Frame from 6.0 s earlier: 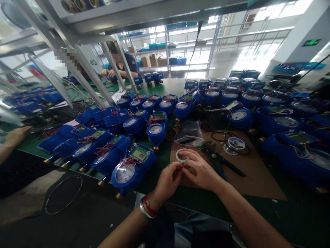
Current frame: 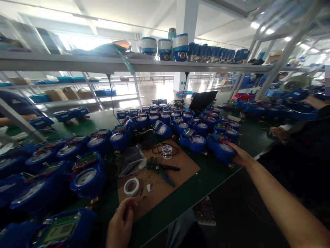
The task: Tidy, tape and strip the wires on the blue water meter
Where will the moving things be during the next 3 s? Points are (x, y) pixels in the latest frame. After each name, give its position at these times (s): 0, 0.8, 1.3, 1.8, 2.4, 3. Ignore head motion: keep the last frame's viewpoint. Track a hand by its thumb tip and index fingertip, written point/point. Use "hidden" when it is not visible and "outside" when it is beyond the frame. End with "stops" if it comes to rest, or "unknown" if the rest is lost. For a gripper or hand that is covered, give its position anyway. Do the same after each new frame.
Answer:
white tape roll: (131, 187) (131, 187) (131, 187) (131, 187) (140, 181) (184, 159)
blue water meter with wires: (222, 148) (178, 180) (120, 222) (122, 218) (123, 217) (128, 207)
left hand: (133, 205)/(134, 201) (127, 212)/(133, 205) outside/(92, 233) (109, 235)/(99, 221) (110, 235)/(100, 219) (114, 222)/(109, 206)

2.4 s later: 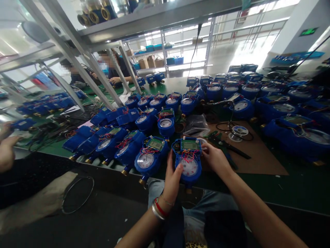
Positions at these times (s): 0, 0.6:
white tape roll: (202, 144) (264, 149)
blue water meter with wires: (188, 160) (193, 156)
left hand: (180, 164)/(172, 151) (184, 158)/(178, 147)
right hand: (203, 151)/(200, 148) (258, 157)/(262, 151)

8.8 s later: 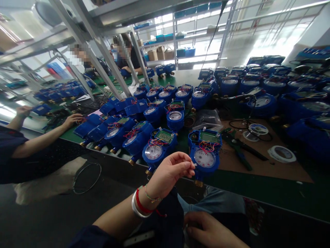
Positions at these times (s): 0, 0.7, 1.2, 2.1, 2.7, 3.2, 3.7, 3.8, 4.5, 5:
left hand: (193, 164)/(191, 163) (196, 166)/(197, 167) (185, 159)/(188, 158) (203, 155)/(205, 147) (206, 153)/(207, 150) (207, 141)/(210, 137) (202, 139)/(208, 137) (201, 140)/(207, 138) (208, 151)/(216, 147) (214, 152)/(217, 153)
right hand: (193, 235)/(180, 234) (193, 234)/(179, 234) (203, 221)/(192, 218) (216, 150)/(213, 144) (223, 143)/(218, 143) (225, 149)/(217, 152) (216, 149)/(214, 151) (213, 152)/(212, 155) (215, 154)/(213, 156) (220, 154)/(216, 154)

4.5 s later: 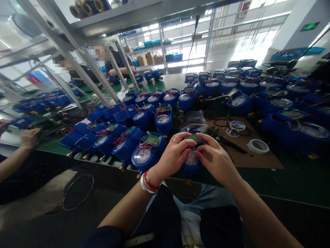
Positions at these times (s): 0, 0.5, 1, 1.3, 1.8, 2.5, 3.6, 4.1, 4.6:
green and black wire stripper: (225, 141) (225, 141) (225, 141) (219, 138) (242, 162) (216, 163) stops
left hand: (191, 150)/(197, 145) (196, 151)/(199, 151) stops
right hand: (198, 152)/(196, 154) (201, 151)/(198, 152) (226, 141)/(223, 140) (217, 147)/(223, 137) (244, 175)/(227, 159) (215, 179)/(206, 171) (214, 177)/(204, 173) (217, 177)/(205, 173) (214, 178)/(205, 174)

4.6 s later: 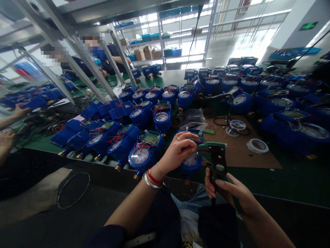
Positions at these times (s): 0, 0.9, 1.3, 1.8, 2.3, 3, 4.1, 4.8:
green and black wire stripper: (219, 165) (217, 165) (218, 166) (218, 166) (226, 169) (229, 177) (220, 170) (217, 168)
left hand: (197, 149)/(197, 151) (196, 149)/(196, 151) (196, 150)/(195, 153) (196, 150)/(196, 152) (193, 148)/(194, 150) (188, 151)/(193, 152) (195, 152)/(198, 152) (196, 148)/(197, 150)
right hand: (216, 180)/(206, 176) (216, 180)/(205, 175) (216, 180)/(205, 176) (214, 180)/(206, 177) (223, 189)/(209, 174) (226, 196)/(211, 183) (220, 187)/(206, 177) (218, 186)/(204, 178)

